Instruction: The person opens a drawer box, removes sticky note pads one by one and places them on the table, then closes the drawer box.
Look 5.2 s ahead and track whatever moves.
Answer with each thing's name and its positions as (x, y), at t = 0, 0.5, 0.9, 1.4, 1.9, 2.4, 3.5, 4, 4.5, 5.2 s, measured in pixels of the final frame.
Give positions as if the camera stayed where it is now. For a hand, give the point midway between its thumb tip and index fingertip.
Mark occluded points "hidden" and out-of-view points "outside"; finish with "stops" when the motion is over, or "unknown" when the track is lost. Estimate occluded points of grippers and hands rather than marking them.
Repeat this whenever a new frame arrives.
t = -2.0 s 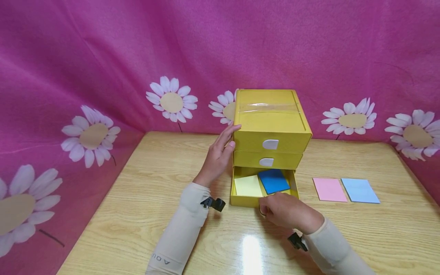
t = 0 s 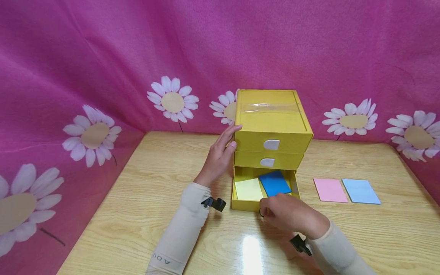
right hand: (267, 215) (262, 204) (261, 198) (257, 194) (252, 190) (249, 186) (246, 188) (243, 185) stops

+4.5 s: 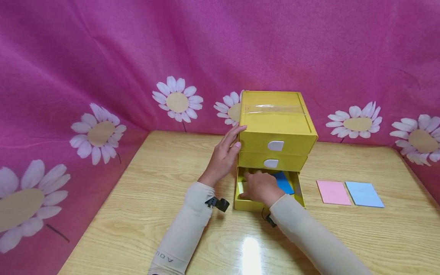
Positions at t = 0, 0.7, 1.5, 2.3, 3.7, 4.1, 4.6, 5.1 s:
pale yellow sticky note pad: (250, 192) (250, 192) (251, 192) (251, 190) (253, 187) (258, 187) (265, 187) (274, 188)
right hand: (244, 186) (244, 185) (245, 186) (246, 184) (249, 181) (253, 182) (260, 182) (269, 186)

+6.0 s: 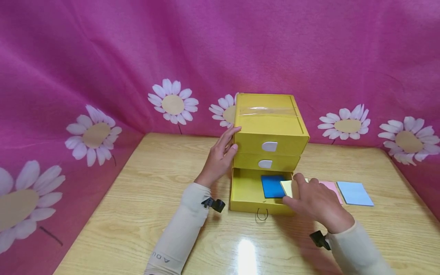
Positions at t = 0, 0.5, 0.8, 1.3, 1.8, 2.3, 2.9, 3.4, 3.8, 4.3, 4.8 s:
pale yellow sticky note pad: (295, 190) (312, 193) (323, 196) (333, 203) (335, 210) (336, 214) stops
right hand: (289, 189) (305, 191) (314, 193) (323, 198) (326, 204) (326, 209) stops

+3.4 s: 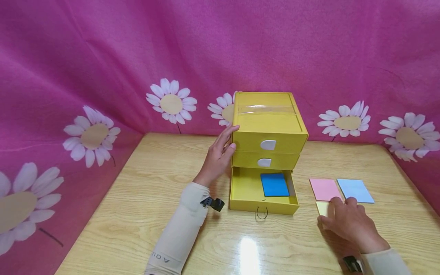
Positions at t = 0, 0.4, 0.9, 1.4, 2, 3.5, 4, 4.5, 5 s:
right hand: (324, 210) (325, 211) (325, 212) (326, 210) (326, 210) (296, 184) (287, 183) (279, 184) (273, 183)

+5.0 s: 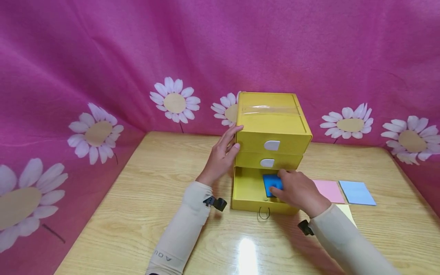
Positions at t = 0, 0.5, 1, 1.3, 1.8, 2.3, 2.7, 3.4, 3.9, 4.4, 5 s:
dark blue sticky note pad: (277, 186) (276, 186) (276, 184) (275, 184) (273, 184) (271, 183) (270, 183) stops
right hand: (276, 184) (274, 188) (272, 189) (271, 190) (270, 190) (269, 189) (268, 189) (268, 189) stops

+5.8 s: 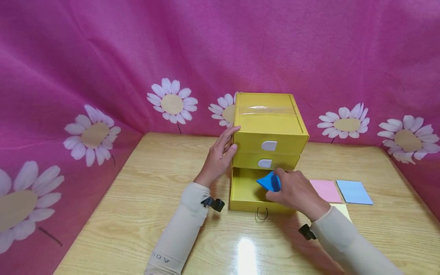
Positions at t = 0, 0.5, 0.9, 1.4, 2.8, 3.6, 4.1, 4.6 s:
dark blue sticky note pad: (272, 183) (281, 183) (294, 185) (308, 188) (344, 197) (362, 205) (367, 211) (368, 214)
right hand: (272, 182) (283, 182) (295, 182) (306, 187) (344, 198) (361, 206) (367, 213) (367, 215)

